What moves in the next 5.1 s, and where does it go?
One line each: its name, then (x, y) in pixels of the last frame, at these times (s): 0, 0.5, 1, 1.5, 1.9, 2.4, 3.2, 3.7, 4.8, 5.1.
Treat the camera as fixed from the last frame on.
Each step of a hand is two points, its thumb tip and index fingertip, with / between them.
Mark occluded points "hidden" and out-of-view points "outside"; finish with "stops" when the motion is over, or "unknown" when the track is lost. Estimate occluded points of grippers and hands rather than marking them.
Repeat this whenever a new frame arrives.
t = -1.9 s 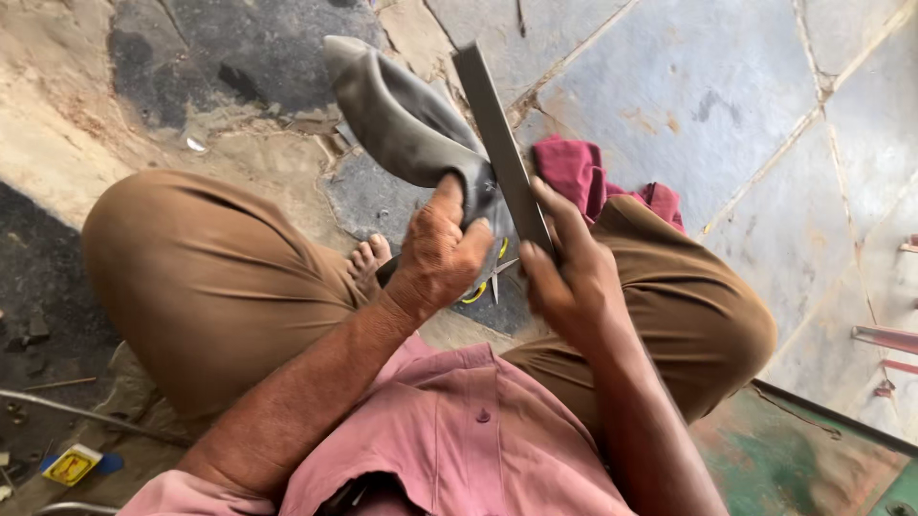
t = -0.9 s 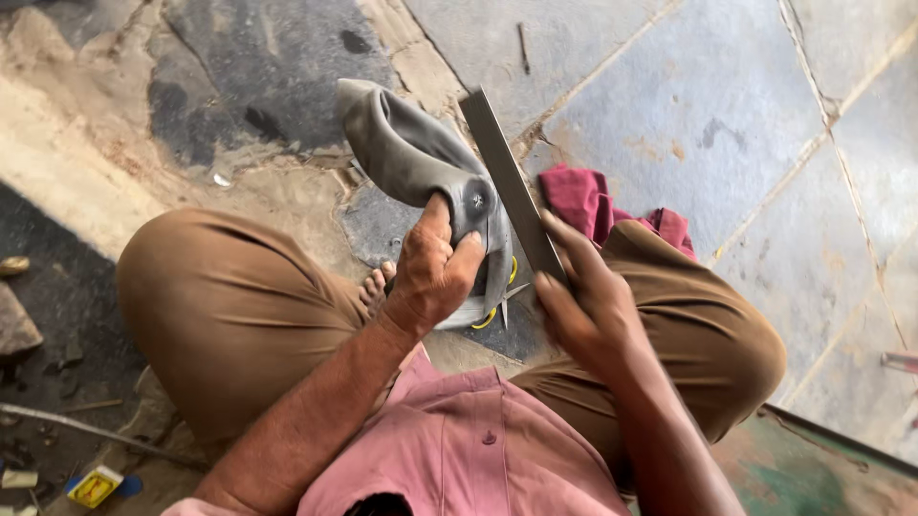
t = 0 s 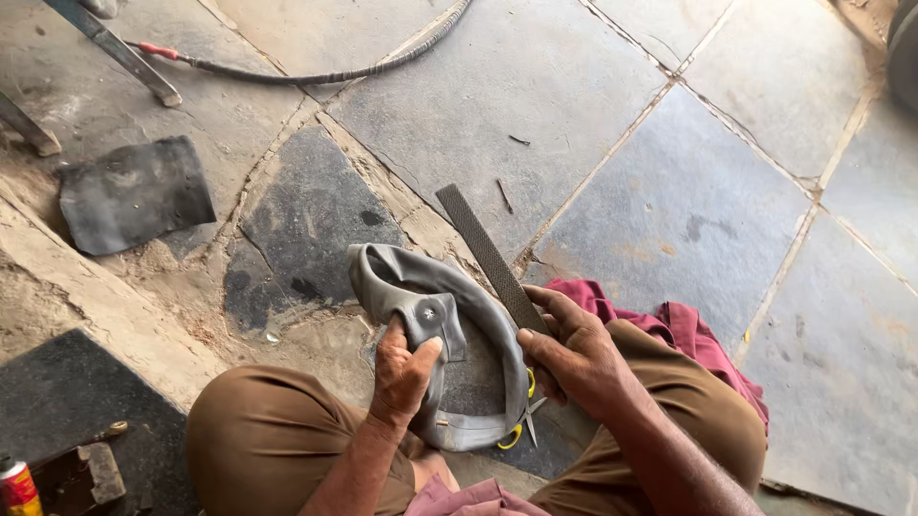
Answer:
grey rubber inner tube: (430, 312) (424, 294) (420, 288) (415, 295) (417, 292) (424, 292) (421, 277) (417, 277) (435, 278) (427, 289)
flat metal file: (495, 268) (500, 254) (501, 265) (505, 256) (502, 260) (505, 256) (476, 272) (463, 284) (577, 285) (668, 346)
left hand: (434, 343)/(436, 313) (437, 319)/(430, 287) (426, 304)/(421, 282) (387, 285)/(410, 289) (388, 285)/(411, 283) (414, 292)/(421, 286) (437, 303)/(432, 283) (434, 304)/(435, 284) (408, 262)/(427, 261) (388, 262)/(413, 265)
right hand: (522, 337)/(523, 294) (529, 336)/(532, 290) (522, 334)/(523, 292) (524, 320)/(527, 288) (521, 322)/(520, 292) (524, 316)/(525, 286) (516, 352)/(513, 296) (506, 356)/(496, 301) (580, 366)/(593, 310) (653, 426)/(678, 366)

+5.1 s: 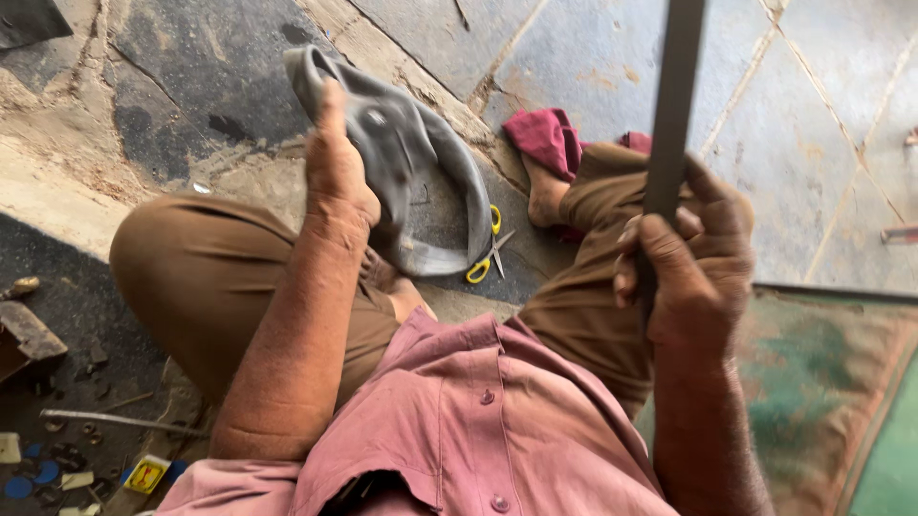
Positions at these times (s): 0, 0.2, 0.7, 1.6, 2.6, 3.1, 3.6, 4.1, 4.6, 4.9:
grey rubber inner tube: (379, 123) (339, 145) (299, 151) (356, 107) (343, 53) (338, 102) (366, 74) (370, 81) (337, 95) (325, 143)
flat metal file: (670, 129) (742, 216) (756, 305) (543, 64) (495, 38) (480, 109) (438, 134) (445, 214) (535, 107) (453, 132)
left hand: (325, 83)/(358, 97) (239, 109)/(282, 78) (199, 111)/(238, 83) (286, 38)/(329, 65) outside/(251, 35) (266, 49)/(288, 65) (381, 131)/(333, 93) outside/(340, 91) (242, 69)/(264, 100) (240, 154)/(251, 184)
right hand: (649, 220)/(677, 155) (710, 288)/(755, 218) (717, 402)/(765, 311) (474, 156)/(466, 137) (425, 95)/(416, 96) (431, 179)/(419, 181) (422, 210)/(416, 204) (435, 232)/(429, 205) (476, 174)/(471, 169) (444, 204)/(443, 203)

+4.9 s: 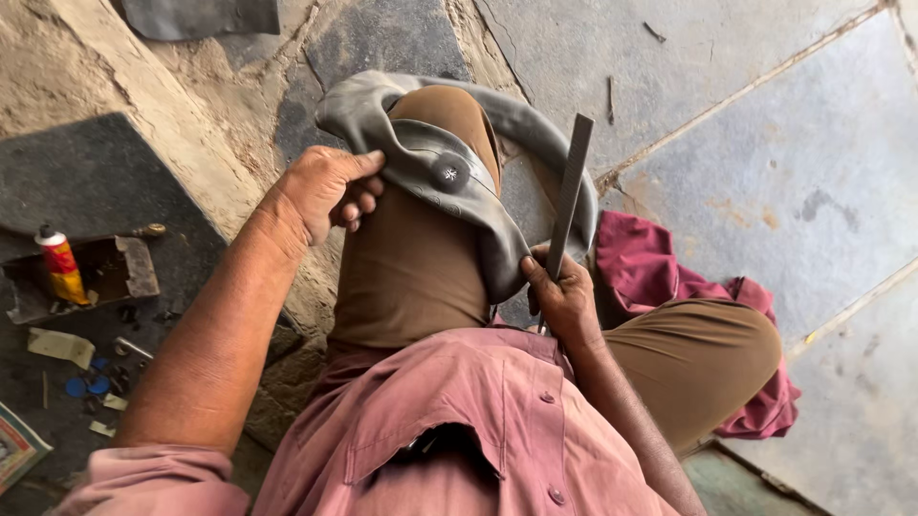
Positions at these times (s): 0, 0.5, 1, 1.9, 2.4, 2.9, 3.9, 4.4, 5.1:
grey rubber inner tube: (450, 172) (455, 176) (465, 204) stops
flat metal file: (567, 208) (578, 199) (346, 192) (245, 331) (232, 331) stops
red and yellow glue tube: (62, 267) (62, 267) (62, 267) (62, 267) (70, 254) (51, 232) (554, 215) (520, 170) (509, 162)
small black glue cap: (46, 231) (46, 231) (46, 231) (46, 231) (56, 224) (29, 217) (518, 203) (501, 192) (470, 173)
left hand: (379, 155)/(375, 182) (373, 175)/(368, 130) (368, 231)/(394, 227) (267, 318)/(256, 332) (110, 263)/(66, 256) (79, 230)/(43, 217) (424, 200)/(411, 152) unknown
right hand: (527, 265)/(527, 263) (542, 258)/(544, 243) (430, 273)/(440, 222) (421, 283)/(416, 257) (421, 285)/(415, 261) (432, 282)/(426, 259) (581, 231)/(563, 200) (534, 179)/(516, 155) (528, 164)/(511, 154)

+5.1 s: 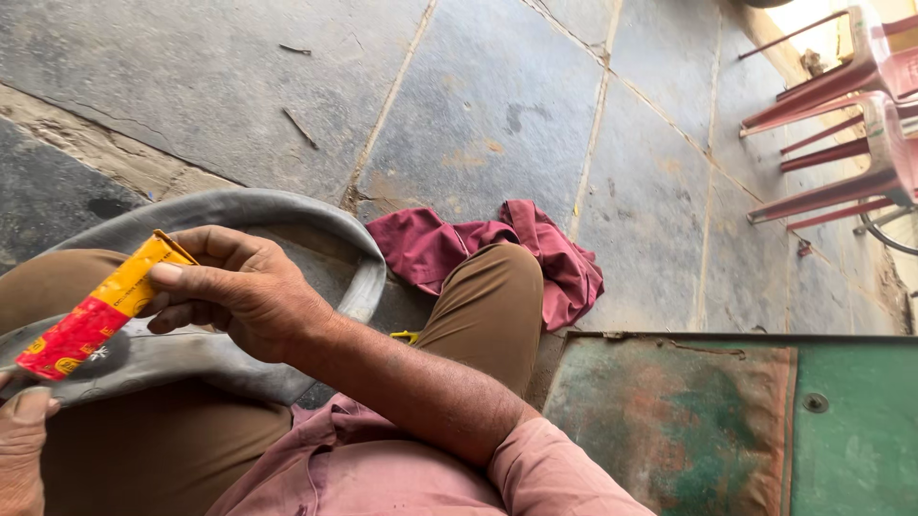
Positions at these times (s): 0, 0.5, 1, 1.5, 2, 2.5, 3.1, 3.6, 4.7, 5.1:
red and yellow glue tube: (106, 308) (171, 280) (177, 269) (189, 265) (196, 277) (198, 276) (209, 271) (188, 275) (195, 266) (200, 276)
small black glue cap: (7, 384) (56, 355) (99, 328) (113, 324) (124, 338) (126, 342) (94, 357) (90, 357) (81, 354) (80, 353)
left hand: (103, 351)/(73, 346) (54, 354)/(44, 360) (55, 363)/(24, 360) (60, 361)/(32, 357) (71, 370)/(39, 364) (75, 373)/(34, 359) (44, 383)/(32, 376) (35, 389)/(25, 381) (30, 390)/(22, 382) (28, 390)/(21, 382)
right hand: (173, 272)/(157, 266) (203, 253)/(186, 241) (201, 248)/(190, 240) (210, 247)/(197, 238) (214, 256)/(197, 236) (216, 251)/(198, 236) (220, 250)/(210, 235) (192, 259)/(189, 235) (197, 254)/(196, 227) (198, 264)/(194, 237)

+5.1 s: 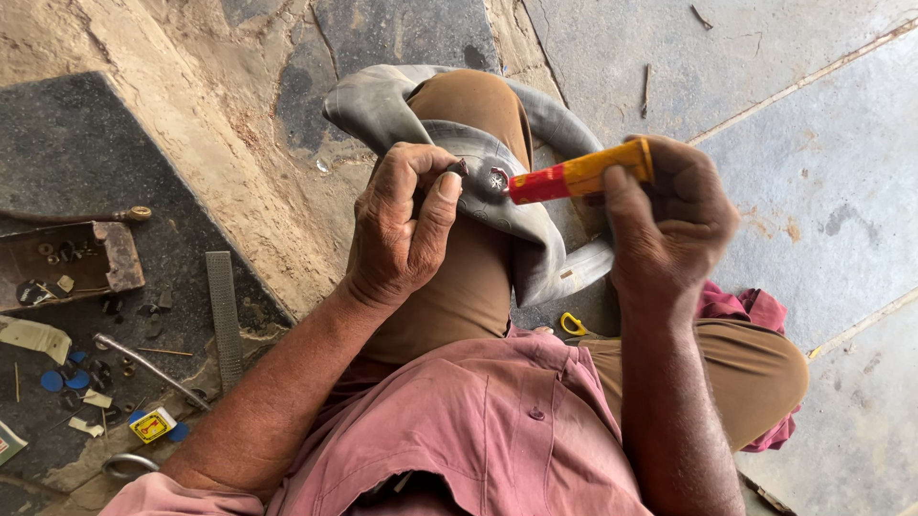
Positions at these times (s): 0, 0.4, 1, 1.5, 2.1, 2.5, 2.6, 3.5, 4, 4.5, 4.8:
red and yellow glue tube: (577, 176) (556, 172) (557, 157) (571, 161) (569, 165) (574, 167) (582, 164) (576, 166) (569, 170) (436, 154) (411, 153)
small black glue cap: (458, 168) (460, 168) (459, 168) (458, 168) (457, 167) (468, 171) (479, 180) (495, 175) (488, 181) hidden hidden
left hand: (450, 177)/(446, 166) (453, 177)/(447, 166) (454, 178)/(448, 167) (455, 177)/(448, 165) (453, 177)/(448, 166) (460, 178)/(457, 169) (468, 184)/(465, 175) (495, 186)/(482, 178) (520, 214)/(492, 158) (362, 114)/(399, 132) (341, 112)/(387, 132)
right hand: (615, 173)/(632, 149) (597, 168)/(614, 143) (597, 153)/(613, 129) (604, 154)/(620, 130) (600, 163)/(621, 137) (627, 164)/(633, 142) (639, 165)/(636, 144) (635, 172)/(625, 149) (627, 172)/(612, 149) (502, 251)/(520, 169) (490, 261)/(498, 181)

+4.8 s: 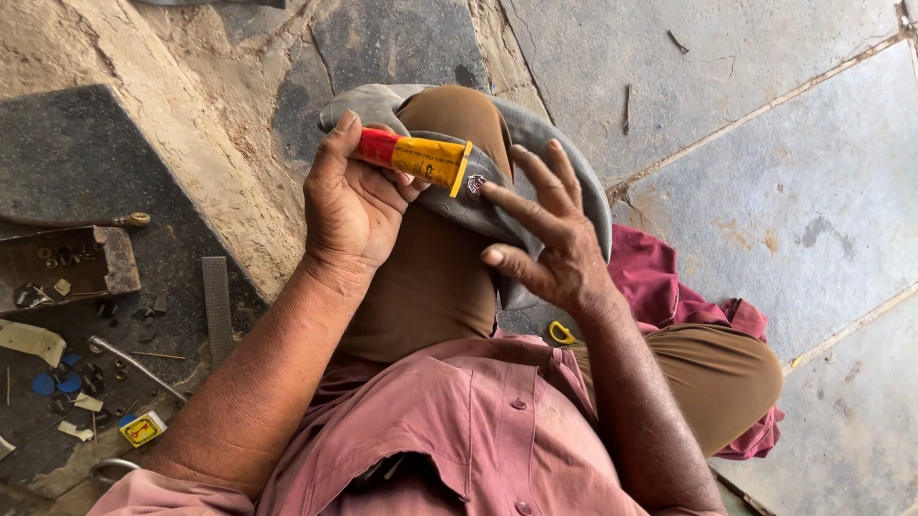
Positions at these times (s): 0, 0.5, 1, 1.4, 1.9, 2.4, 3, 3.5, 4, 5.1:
red and yellow glue tube: (407, 156) (410, 162) (407, 161) (411, 165) (412, 163) (417, 161) (417, 162) (416, 162) (417, 168) (533, 175)
left hand: (342, 118)/(385, 137) (347, 118)/(380, 133) (346, 120)/(381, 135) (349, 120)/(382, 134) (349, 118)/(384, 131) (353, 115)/(383, 127) (353, 117)/(385, 129) (353, 119)/(384, 132) (354, 117)/(387, 129) (456, 181)/(459, 160)
right hand: (482, 259)/(489, 184) (475, 272)/(474, 190) (476, 279)/(478, 191) (473, 267)/(480, 176) (482, 276)/(491, 186) (473, 284)/(472, 201) (471, 268)/(475, 186) (468, 264)/(472, 184) (473, 275)/(475, 200) (588, 178)/(578, 150)

